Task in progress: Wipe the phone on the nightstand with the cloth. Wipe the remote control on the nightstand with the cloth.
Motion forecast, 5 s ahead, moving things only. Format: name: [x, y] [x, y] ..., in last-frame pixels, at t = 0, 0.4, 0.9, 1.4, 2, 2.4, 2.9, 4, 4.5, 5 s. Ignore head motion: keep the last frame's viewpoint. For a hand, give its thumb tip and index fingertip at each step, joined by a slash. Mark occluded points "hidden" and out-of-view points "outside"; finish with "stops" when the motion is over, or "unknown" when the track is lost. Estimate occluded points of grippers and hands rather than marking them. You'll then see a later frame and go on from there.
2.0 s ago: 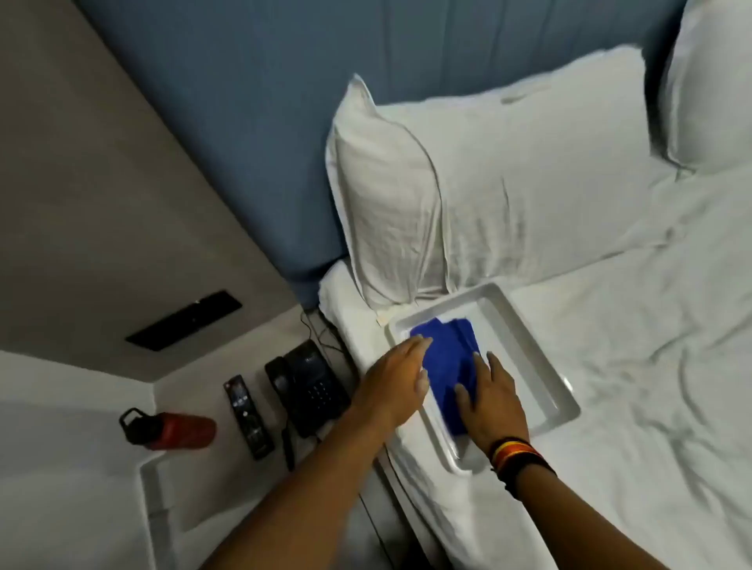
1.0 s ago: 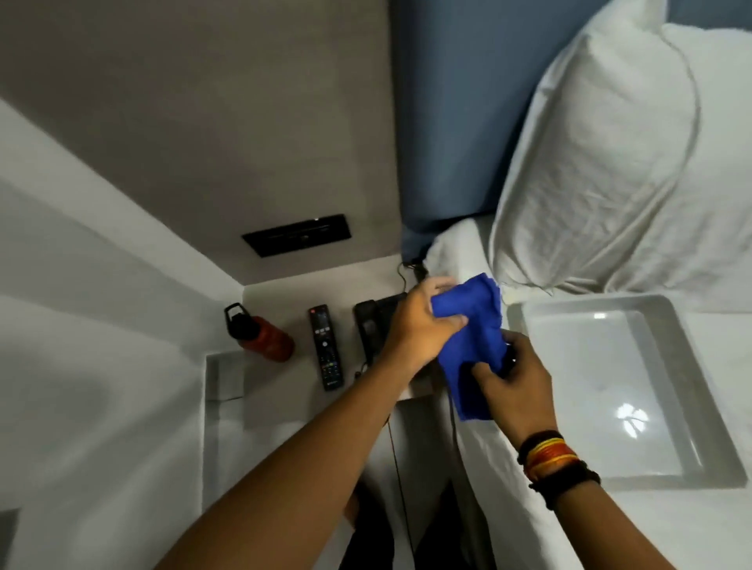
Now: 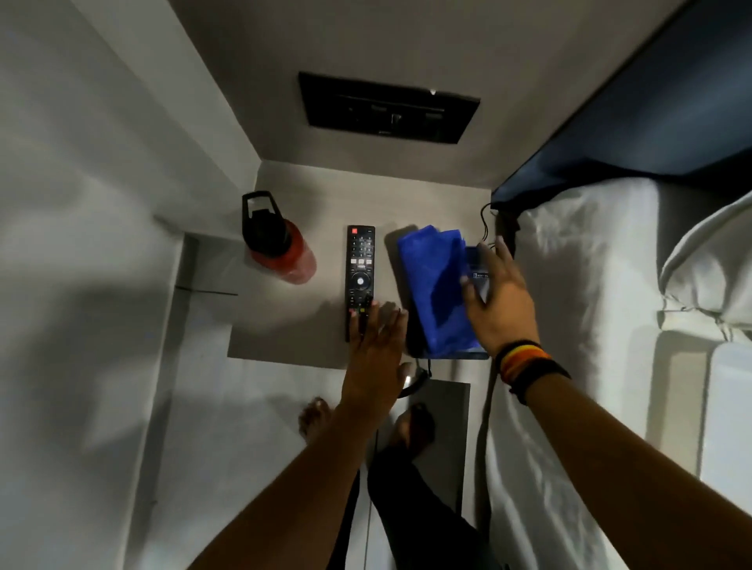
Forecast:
blue cloth: [439, 289] [426, 290] [431, 335] [464, 292] [469, 359] [450, 328] [435, 315] [375, 292] [378, 229] [373, 251]
black remote control: [361, 280] [361, 280] [361, 280] [361, 280] [361, 280] [361, 280] [359, 280] [345, 321] [359, 278] [358, 300]
left hand: [417, 356]/[403, 309] [431, 357]/[416, 306] [421, 360]/[413, 308] [428, 356]/[419, 301] [424, 359]/[421, 305] [379, 332]/[341, 293] [369, 329]/[357, 318] [359, 375]/[352, 338] [378, 343]/[374, 316] [372, 361]/[367, 334]
right hand: [464, 277]/[482, 245] [419, 276]/[427, 239] [438, 368]/[428, 322] [458, 268]/[464, 239] [469, 391]/[462, 347] [455, 340]/[466, 291] [446, 320]/[465, 255] [364, 335]/[361, 264] [395, 268]/[384, 202] [398, 285]/[377, 223]

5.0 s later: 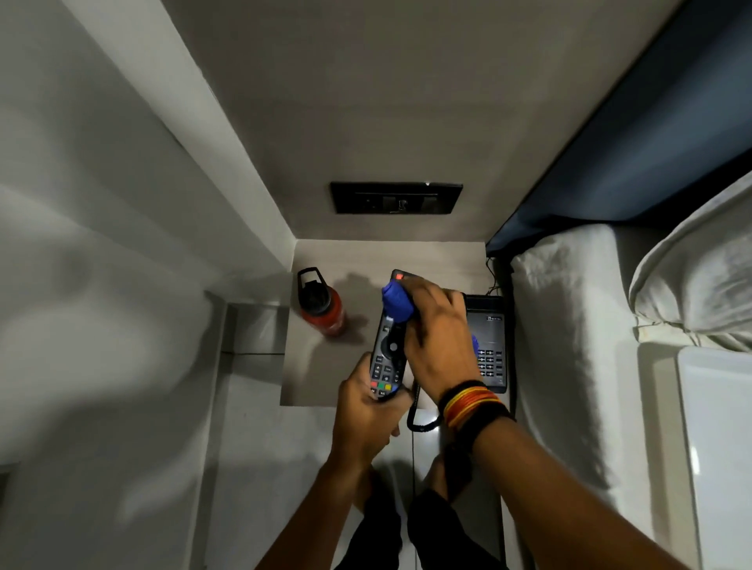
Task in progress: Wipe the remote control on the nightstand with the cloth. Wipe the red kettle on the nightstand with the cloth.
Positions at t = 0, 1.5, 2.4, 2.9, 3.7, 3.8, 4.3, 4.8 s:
blue cloth: [399, 303] [413, 357] [427, 366] [490, 369] [468, 334] [456, 326] [421, 274] [376, 346]
black remote control: [392, 341] [408, 315] [418, 316] [404, 324] [395, 331] stops
red bottle with black lid: [321, 306] [321, 306] [321, 306] [321, 306] [321, 306] [321, 306] [337, 303] [342, 290]
left hand: [408, 388]/[402, 367] [364, 319]/[420, 324] [370, 317]/[433, 322] [412, 338]/[403, 343] [344, 340]/[306, 326] [337, 330]/[290, 300] [333, 260]/[325, 272] [326, 231]/[322, 255]
right hand: [421, 326]/[401, 283] [435, 380]/[404, 349] [445, 398]/[408, 368] [504, 351]/[489, 337] [483, 328]/[468, 326] [473, 323]/[458, 305] [443, 282]/[424, 261] [392, 403]/[368, 377]

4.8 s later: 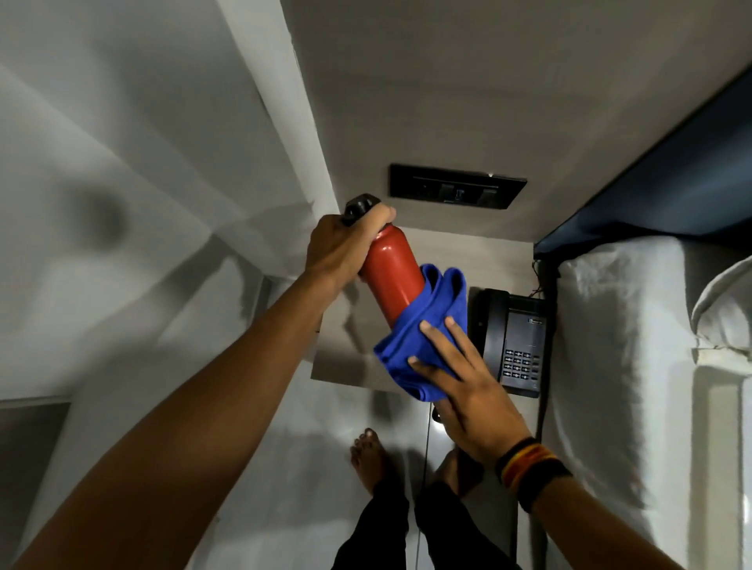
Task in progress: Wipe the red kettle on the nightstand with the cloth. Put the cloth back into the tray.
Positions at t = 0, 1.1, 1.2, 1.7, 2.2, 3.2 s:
blue cloth: [423, 331] [464, 397] [457, 395] [458, 354] [586, 359] outside
red bottle with black lid: [394, 273] [367, 279] stops
left hand: [391, 211]/[380, 235] [378, 266]/[363, 264] [385, 278]/[372, 272] [384, 302]/[350, 285] [518, 337]/[522, 372] outside
right hand: [434, 390]/[412, 361] [487, 410]/[475, 369] [485, 405]/[473, 366] [487, 332]/[474, 342] [612, 346]/[614, 339] outside

